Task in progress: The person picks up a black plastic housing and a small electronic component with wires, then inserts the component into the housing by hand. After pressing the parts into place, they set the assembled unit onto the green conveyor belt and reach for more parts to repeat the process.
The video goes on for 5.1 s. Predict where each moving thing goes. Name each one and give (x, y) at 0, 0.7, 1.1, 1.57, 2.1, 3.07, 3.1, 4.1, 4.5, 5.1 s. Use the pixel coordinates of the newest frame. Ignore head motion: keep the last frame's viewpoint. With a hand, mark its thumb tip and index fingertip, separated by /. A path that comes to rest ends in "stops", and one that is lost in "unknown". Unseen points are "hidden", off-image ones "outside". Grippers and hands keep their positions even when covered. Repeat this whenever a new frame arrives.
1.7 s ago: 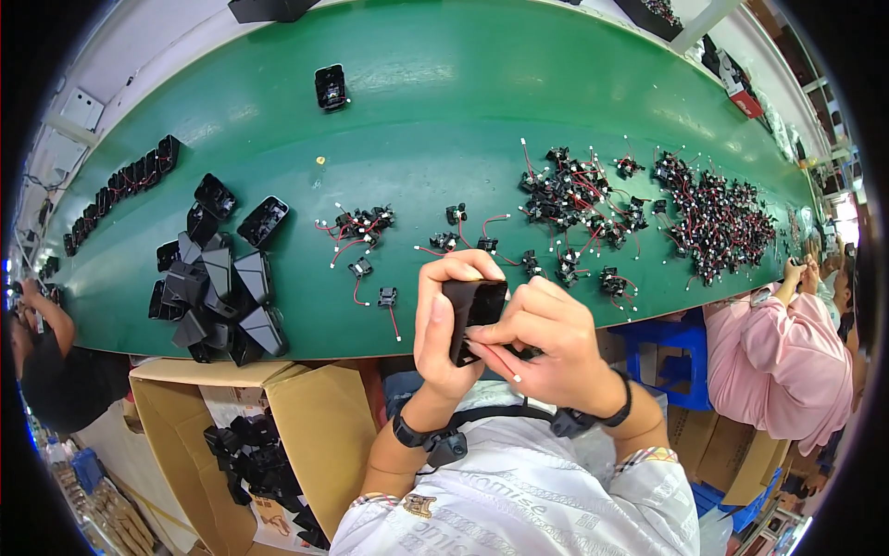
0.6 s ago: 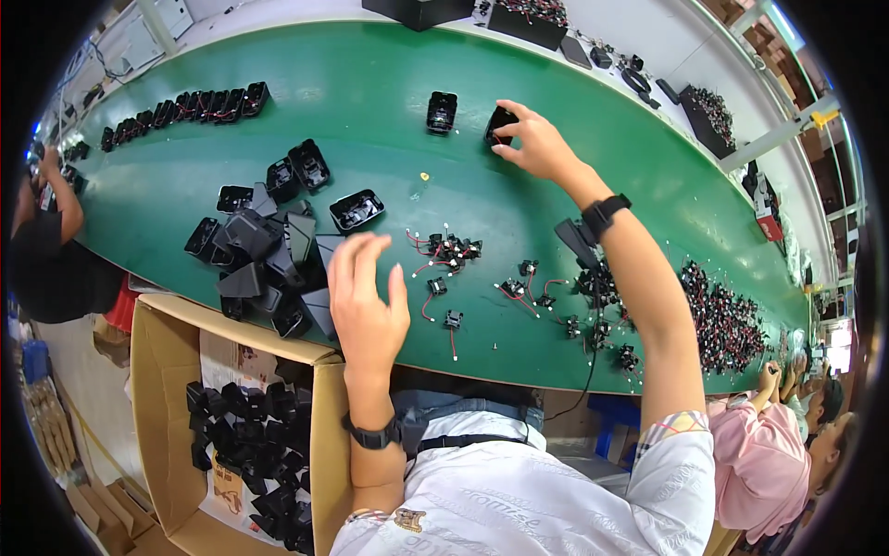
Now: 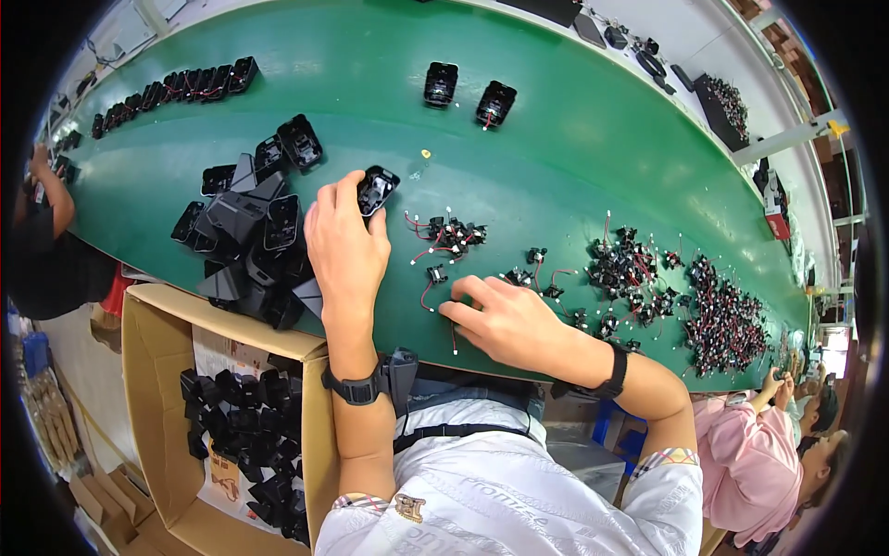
black plastic housing: (374, 190) (484, 328) (503, 345) (500, 350) (504, 356) (502, 343) (501, 343) (503, 359) (513, 360) (513, 358)
small electronic component with red wires: (454, 311) (528, 342) (530, 369) (524, 370) (520, 380) (519, 368) (518, 368) (512, 370) (520, 370) (531, 369)
left hand: (376, 216)/(357, 176) (475, 356)/(476, 298) (488, 370)/(505, 313) (476, 355)/(506, 307) (477, 356)/(509, 307) (483, 357)/(497, 296) (482, 355)/(495, 295) (482, 381)/(500, 308) (503, 396)/(512, 320) (505, 380)/(513, 314)
right hand: (467, 326)/(453, 309) (530, 357)/(534, 330) (526, 377)/(531, 355) (522, 382)/(530, 370) (522, 386)/(537, 382) (513, 374)/(527, 367) (513, 374)/(526, 367) (514, 383)/(517, 372) (525, 384)/(532, 375) (524, 376)/(532, 370)

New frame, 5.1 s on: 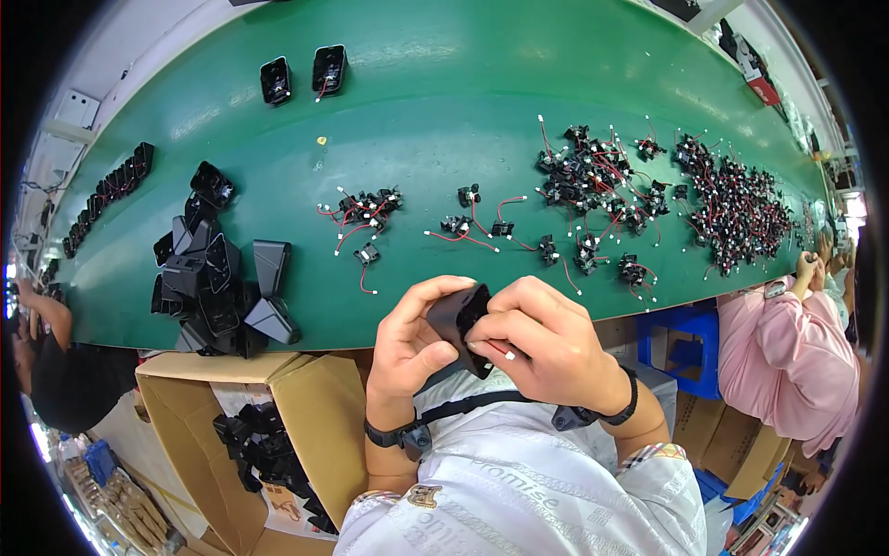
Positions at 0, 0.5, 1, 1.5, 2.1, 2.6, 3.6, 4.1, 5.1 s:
black plastic housing: (461, 325) (469, 341) (471, 348) (461, 357) (460, 358) (463, 353) (456, 337) (458, 339) (429, 348)
small electronic component with red wires: (472, 338) (494, 327) (499, 336) (492, 342) (494, 348) (501, 334) (488, 325) (492, 327) (449, 349)
left hand: (454, 354)/(454, 272) (500, 354)/(501, 307) (503, 350)/(506, 326) (496, 352)/(494, 306) (497, 366)/(502, 320) (510, 362)/(504, 320) (487, 338)/(486, 321) (504, 339)/(489, 308) (433, 349)/(462, 342)
right hand: (482, 341)/(482, 335) (500, 323)/(511, 317) (506, 331)/(511, 322) (516, 346)/(514, 333) (514, 359)/(515, 345) (519, 332)/(522, 324) (510, 336)/(515, 326) (511, 336)/(515, 324) (531, 369)/(553, 346)

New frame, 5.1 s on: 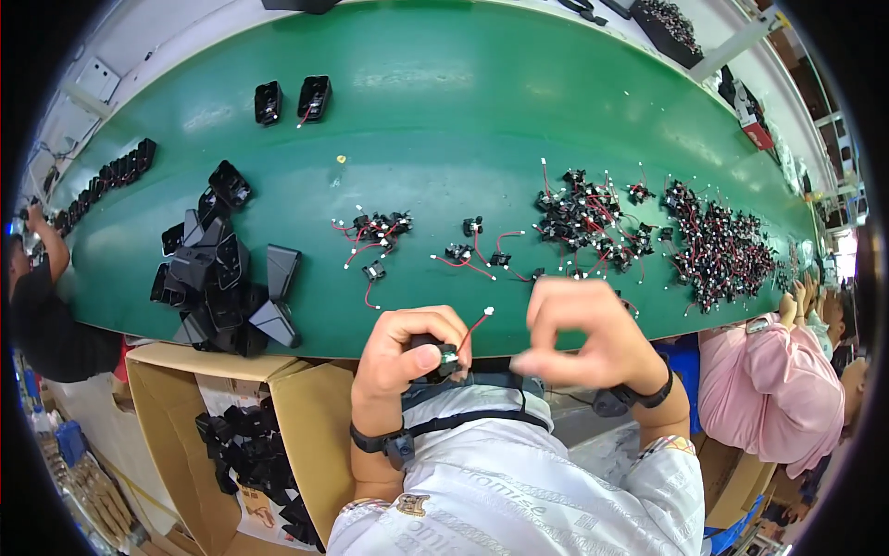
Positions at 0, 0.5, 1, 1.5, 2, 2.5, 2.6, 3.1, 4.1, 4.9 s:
black plastic housing: (268, 103) (268, 103) (268, 103) (268, 103) (268, 103) (268, 103) (268, 103) (238, 103) (251, 101) (251, 101)
black plastic housing: (314, 97) (314, 97) (314, 97) (314, 97) (314, 97) (314, 97) (314, 97) (296, 94) (424, 81) (430, 76)
black plastic housing: (431, 356) (444, 351) (449, 339) (454, 343) (454, 337) (335, 93) (338, 86) (373, 94) (473, 82) (474, 86)
small electronic component with red wires: (449, 359) (464, 359) (457, 363) (455, 360) (457, 358) (328, 106) hidden hidden hidden hidden
left hand: (436, 356)/(460, 354) (457, 360)/(473, 351) (404, 288)/(445, 290) (413, 287)/(437, 310) (403, 287)/(437, 280) (288, 267)/(267, 238) (279, 233)/(256, 215) (313, 106)/(292, 82) (420, 113)/(407, 71) (331, 96)/(322, 46)
right hand: (523, 380)/(543, 360) (476, 365)/(478, 350) (474, 369)/(467, 363) (477, 371)/(461, 359) (470, 377)/(463, 347) (354, 146)/(358, 119) (346, 121)/(353, 101) (381, 122)/(385, 106) (464, 113)/(472, 99) (472, 117)/(477, 100)

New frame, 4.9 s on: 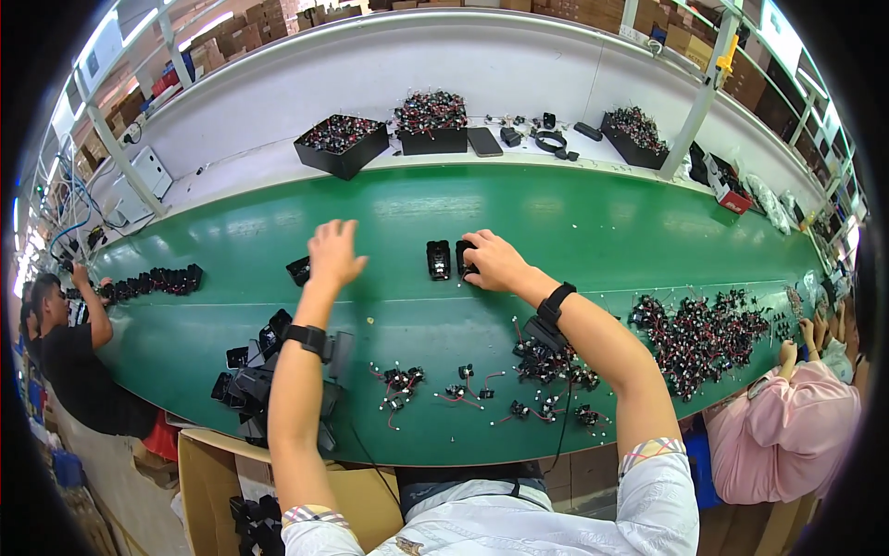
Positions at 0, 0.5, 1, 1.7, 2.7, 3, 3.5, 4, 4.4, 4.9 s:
black plastic housing: (300, 271) (334, 267) (401, 271) (394, 293) stops
black plastic housing: (467, 259) (458, 256) (438, 274) stops
black plastic housing: (339, 353) (339, 353) (339, 353) (339, 353) (418, 376) (561, 353) (501, 448) (472, 457) (467, 458) (474, 465)
small electronic component with red wires: (465, 371) (465, 371) (465, 371) (465, 369) (501, 437) (573, 429) (521, 456) (494, 474) (486, 462) (473, 463)
left hand: (362, 263)/(353, 221) (328, 274)/(336, 248) (382, 274)/(412, 246) (357, 300)/(359, 267) (413, 399)/(427, 357) (554, 386)/(563, 346) (505, 471)/(514, 428) (489, 484)/(452, 417) (501, 489)/(461, 426) (506, 480)/(474, 437)
right hand: (470, 279)/(473, 265) (464, 274)/(466, 253) (502, 305)/(497, 278) (475, 373)/(466, 368) (510, 443)/(512, 432) (582, 419)/(578, 402) (532, 453)/(538, 449) (509, 465)/(510, 464) (505, 460)/(507, 462) (490, 471)/(486, 465)

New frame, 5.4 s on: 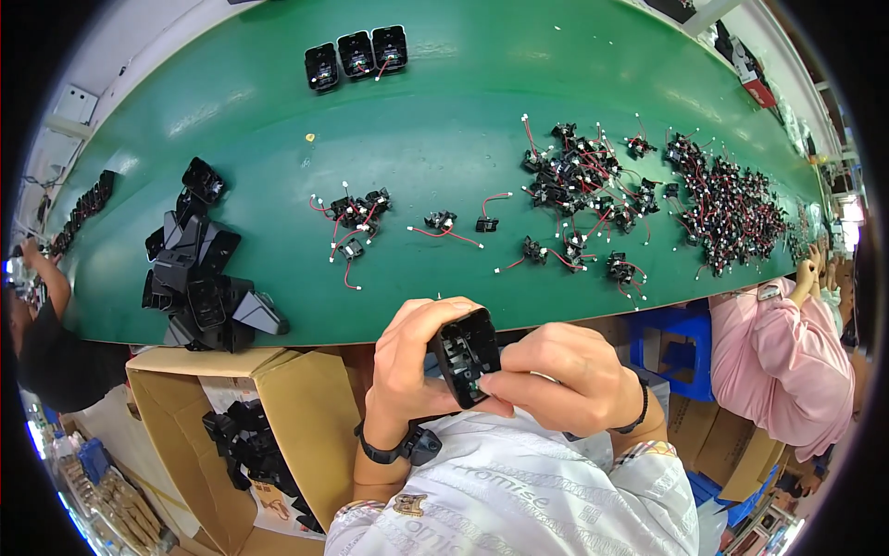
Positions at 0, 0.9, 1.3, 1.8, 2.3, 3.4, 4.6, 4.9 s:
black plastic housing: (467, 357) (444, 347) (455, 359) (455, 362) (455, 362) (339, 192) (320, 45) (320, 45)
black plastic housing: (204, 179) (204, 179) (204, 179) (204, 179) (204, 179) (204, 179) (240, 148) (356, 234)
small electronic component with red wires: (475, 381) (519, 415) (460, 376) (456, 371) (478, 378) (358, 218) (332, 56) (332, 56)
small electronic component with red wires: (378, 199) (378, 199) (378, 199) (378, 199) (378, 199) hidden (397, 189) (447, 197)
left hand: (514, 404)/(462, 306) (494, 407)/(439, 299) (503, 412)/(447, 305) (503, 401)/(465, 314) (503, 405)/(459, 312) (435, 258)/(352, 185) (253, 145)/(231, 138) (328, 185)/(360, 173)
right hand: (509, 392)/(491, 383) (515, 401)/(529, 400) (490, 373)/(483, 366) (476, 375)/(473, 360) (493, 370)/(490, 364) (430, 224)/(431, 188) (419, 196)/(396, 179) (473, 201)/(462, 190)

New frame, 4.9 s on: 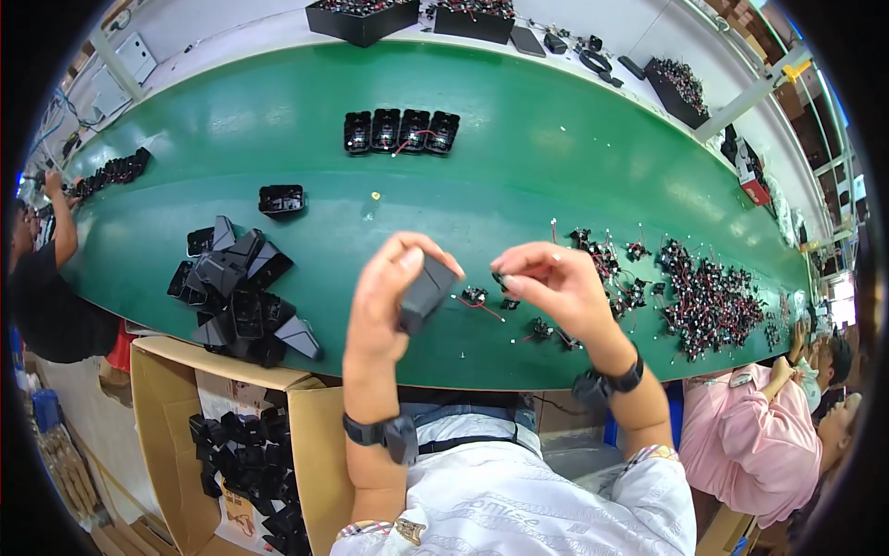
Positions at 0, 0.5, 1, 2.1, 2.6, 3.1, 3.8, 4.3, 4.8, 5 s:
black plastic housing: (426, 292) (500, 336) (484, 365) (484, 382) (475, 368) (440, 176) (468, 142) stops
black plastic housing: (282, 200) (282, 200) (282, 200) (282, 200) (282, 200) (282, 200) (282, 200) (282, 200) (317, 186) (455, 241)
small electronic component with red wires: (501, 279) (512, 352) (513, 396) (488, 403) (470, 376) (443, 187) (466, 149) stops
small electronic component with red wires: (510, 302) (510, 302) (510, 302) (510, 302) (510, 302) (510, 302) (510, 302) (510, 302) (519, 307) (537, 303)
left hand: (418, 250)/(437, 245) (501, 329)/(495, 278) (501, 391)/(476, 311) (489, 409)/(498, 336) (488, 395)/(484, 328) (465, 216)/(428, 133) (468, 164)/(468, 115) (317, 168)/(310, 131) (318, 188)/(303, 169) (436, 147)/(426, 181)
right hand: (513, 284)/(506, 274) (514, 364)/(521, 354) (510, 402)/(521, 394) (510, 408)/(498, 392) (532, 413)/(539, 390) outside (687, 543)/(691, 522) outside/(694, 548) (500, 305)/(523, 294) (537, 301)/(534, 291)

